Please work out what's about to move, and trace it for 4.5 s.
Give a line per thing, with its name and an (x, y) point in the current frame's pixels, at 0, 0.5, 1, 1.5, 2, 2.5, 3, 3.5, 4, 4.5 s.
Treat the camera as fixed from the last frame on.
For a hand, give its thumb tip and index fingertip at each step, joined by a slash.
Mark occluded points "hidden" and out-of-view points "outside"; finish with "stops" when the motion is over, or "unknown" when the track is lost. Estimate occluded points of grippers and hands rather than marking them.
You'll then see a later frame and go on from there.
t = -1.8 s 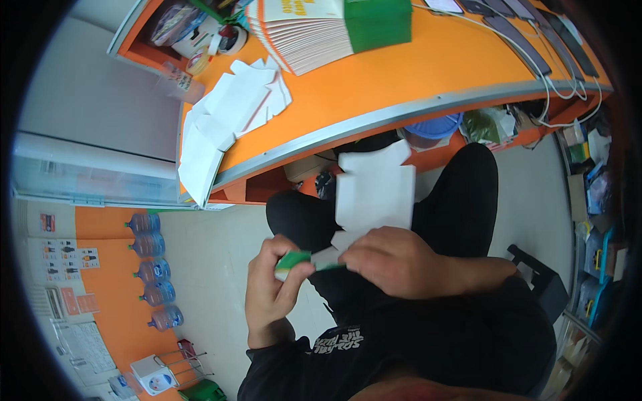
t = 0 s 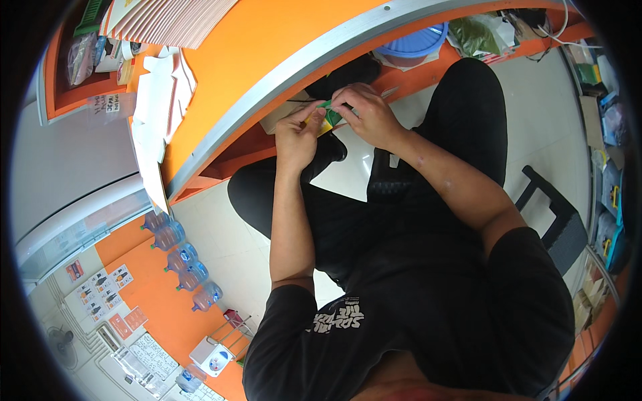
printed orange, green and yellow paper food box: (331, 115) (331, 121) (329, 100) (336, 106) (334, 101) (332, 98) (332, 103) (331, 102) (326, 107) (329, 108)
left hand: (322, 110)/(323, 103) (334, 117)/(333, 109) (312, 110)/(314, 100) (317, 99)/(314, 95) (329, 99)/(324, 91) (327, 97)/(325, 89) (330, 100)/(329, 91) (330, 100)/(328, 90) (330, 97)/(316, 84) (326, 101)/(317, 88)
right hand: (337, 108)/(339, 103) (336, 113)/(338, 105) (333, 113)/(343, 95) (341, 86)/(337, 80) (343, 81)/(339, 82) (336, 96)/(337, 92) (341, 97)/(337, 88) (339, 98)/(336, 90) (337, 100)/(325, 93) (335, 102)/(341, 97)

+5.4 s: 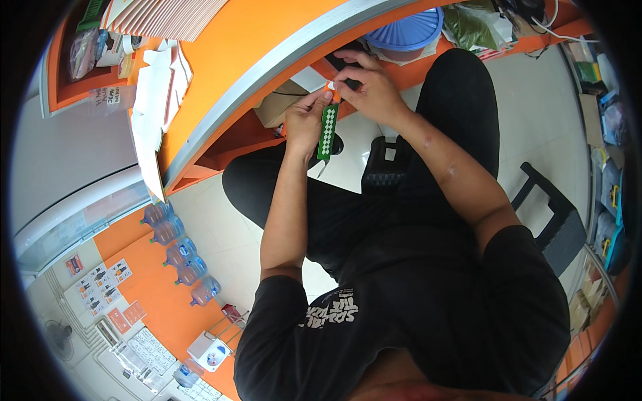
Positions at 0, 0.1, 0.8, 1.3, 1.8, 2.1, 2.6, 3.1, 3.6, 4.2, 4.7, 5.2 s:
printed orange, green and yellow paper food box: (327, 112) (327, 113) (319, 120) (317, 105) (304, 104) (316, 116) (308, 137) (296, 145) (335, 128) (326, 152) (327, 174) (319, 165)
left hand: (329, 94)/(334, 91) (327, 93)/(333, 89) (287, 89)/(299, 86) (279, 101)/(298, 83) (298, 97)/(300, 93) (311, 111)/(312, 106) (316, 128)/(318, 116) (326, 130)/(320, 119) (376, 151)/(373, 145) (308, 134)/(309, 126) (310, 143)/(304, 134) (309, 139)/(305, 129)
right hand: (337, 86)/(338, 82) (337, 88)/(338, 84) (347, 91)/(330, 66) (335, 79)/(335, 59) (329, 111)/(323, 95) (342, 100)/(341, 91) (326, 124)/(322, 114) (327, 126)/(322, 114) (331, 139)/(325, 122) (327, 124)/(323, 115) (307, 137)/(303, 127) (306, 132)/(305, 122)

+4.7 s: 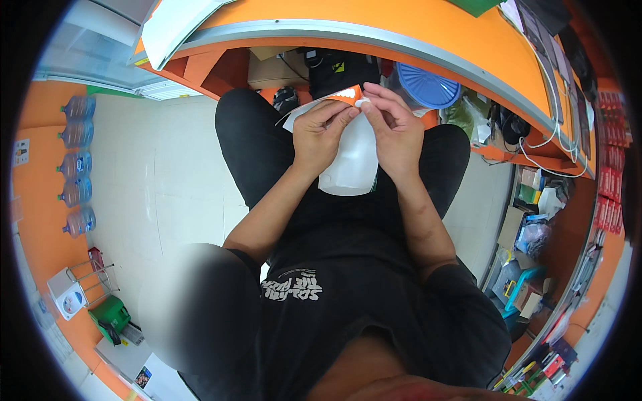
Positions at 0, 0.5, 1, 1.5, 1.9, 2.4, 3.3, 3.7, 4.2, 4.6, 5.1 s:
printed orange, green and yellow paper food box: (351, 145) (349, 134) (337, 131) (318, 105) (315, 108) (392, 143) (353, 104) (353, 104) (351, 112) (354, 108) (347, 118)
left hand: (357, 113)/(354, 103) (357, 110)/(356, 100) (348, 114)/(347, 103) (350, 107)/(352, 96) (348, 108)/(348, 96) (372, 161)/(379, 135) (341, 123)/(339, 110) (340, 122)/(343, 110) (335, 121)/(339, 112) (337, 122)/(339, 111) (330, 136)/(340, 128)
right hand: (363, 106)/(360, 98) (366, 102)/(367, 95) (358, 113)/(355, 102) (357, 107)/(359, 94) (354, 109)/(356, 101) (346, 113)/(345, 101) (352, 122)/(356, 117) (352, 120)/(355, 115) (348, 124)/(350, 117) (348, 126)/(350, 118) (337, 136)/(341, 132)

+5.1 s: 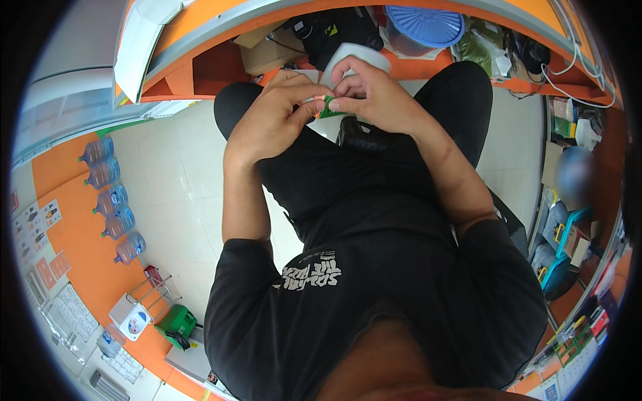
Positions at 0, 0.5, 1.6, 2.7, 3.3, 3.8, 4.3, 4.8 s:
printed orange, green and yellow paper food box: (336, 82) (338, 103) (373, 117) hidden hidden hidden hidden hidden
printed orange, green and yellow paper food box: (144, 30) (144, 30) (144, 30) (144, 30) (144, 30) (144, 30) (135, 20) (136, 29)
left hand: (322, 106)/(331, 95) (306, 82)/(307, 81) (331, 51)/(349, 78) unknown
right hand: (332, 103)/(335, 98) (327, 92)/(315, 90) (394, 43)/(393, 73) unknown

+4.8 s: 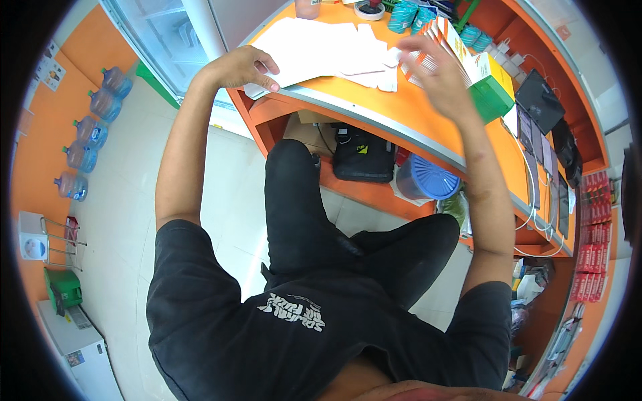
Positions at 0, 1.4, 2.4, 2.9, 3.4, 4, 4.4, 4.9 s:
printed orange, green and yellow paper food box: (306, 52) (308, 11) (396, 186) (377, 224) (376, 169) (378, 174) (377, 176) (376, 184)
left hand: (277, 92)/(272, 71) outside (384, 207)/(387, 201) (390, 217)/(388, 213) (369, 170)/(368, 166) (381, 184)/(379, 178) stops
right hand: (404, 54)/(404, 41) outside (390, 214)/(398, 210) (390, 217)/(395, 209) (368, 198)/(384, 195) (393, 188)/(393, 183) stops

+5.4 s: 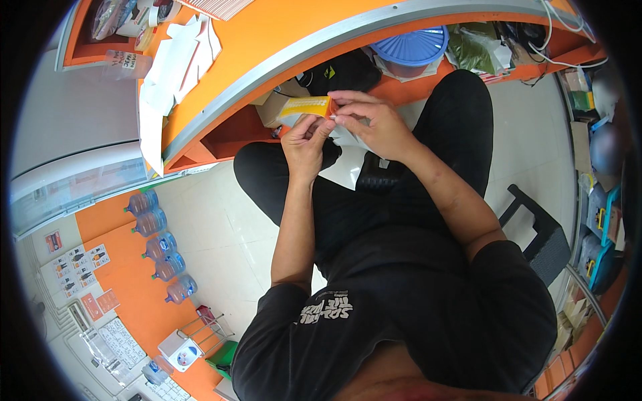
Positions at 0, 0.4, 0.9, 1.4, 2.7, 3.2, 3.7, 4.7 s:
printed orange, green and yellow paper food box: (325, 118) (330, 123) (331, 108) (330, 108) (338, 117) (335, 115) (323, 145) (305, 126)
left hand: (333, 123)/(327, 112) (323, 110)/(317, 101) (357, 124)/(348, 107) (359, 113)/(353, 103) (341, 105)/(346, 97) (338, 103)/(343, 96) (289, 120)/(306, 108) (314, 110)/(319, 107)
right hand: (341, 118)/(333, 111) (334, 132)/(324, 109) (352, 93)/(356, 97) (358, 90)/(357, 91) (353, 100)/(351, 96) (349, 106)/(346, 96) (362, 113)/(347, 78) (350, 102)/(346, 96)

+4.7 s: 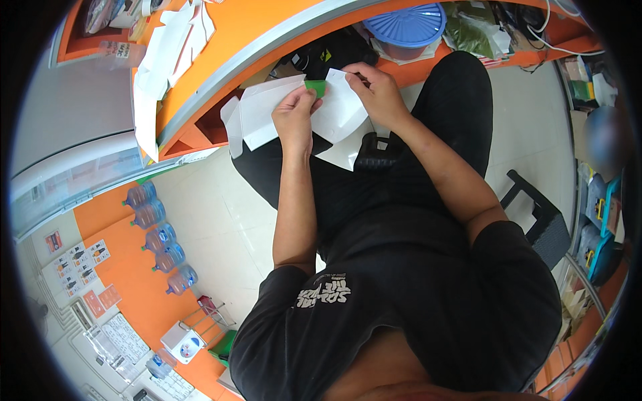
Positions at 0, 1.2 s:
right hand: (346, 81)/(343, 75) (332, 101)/(327, 88)

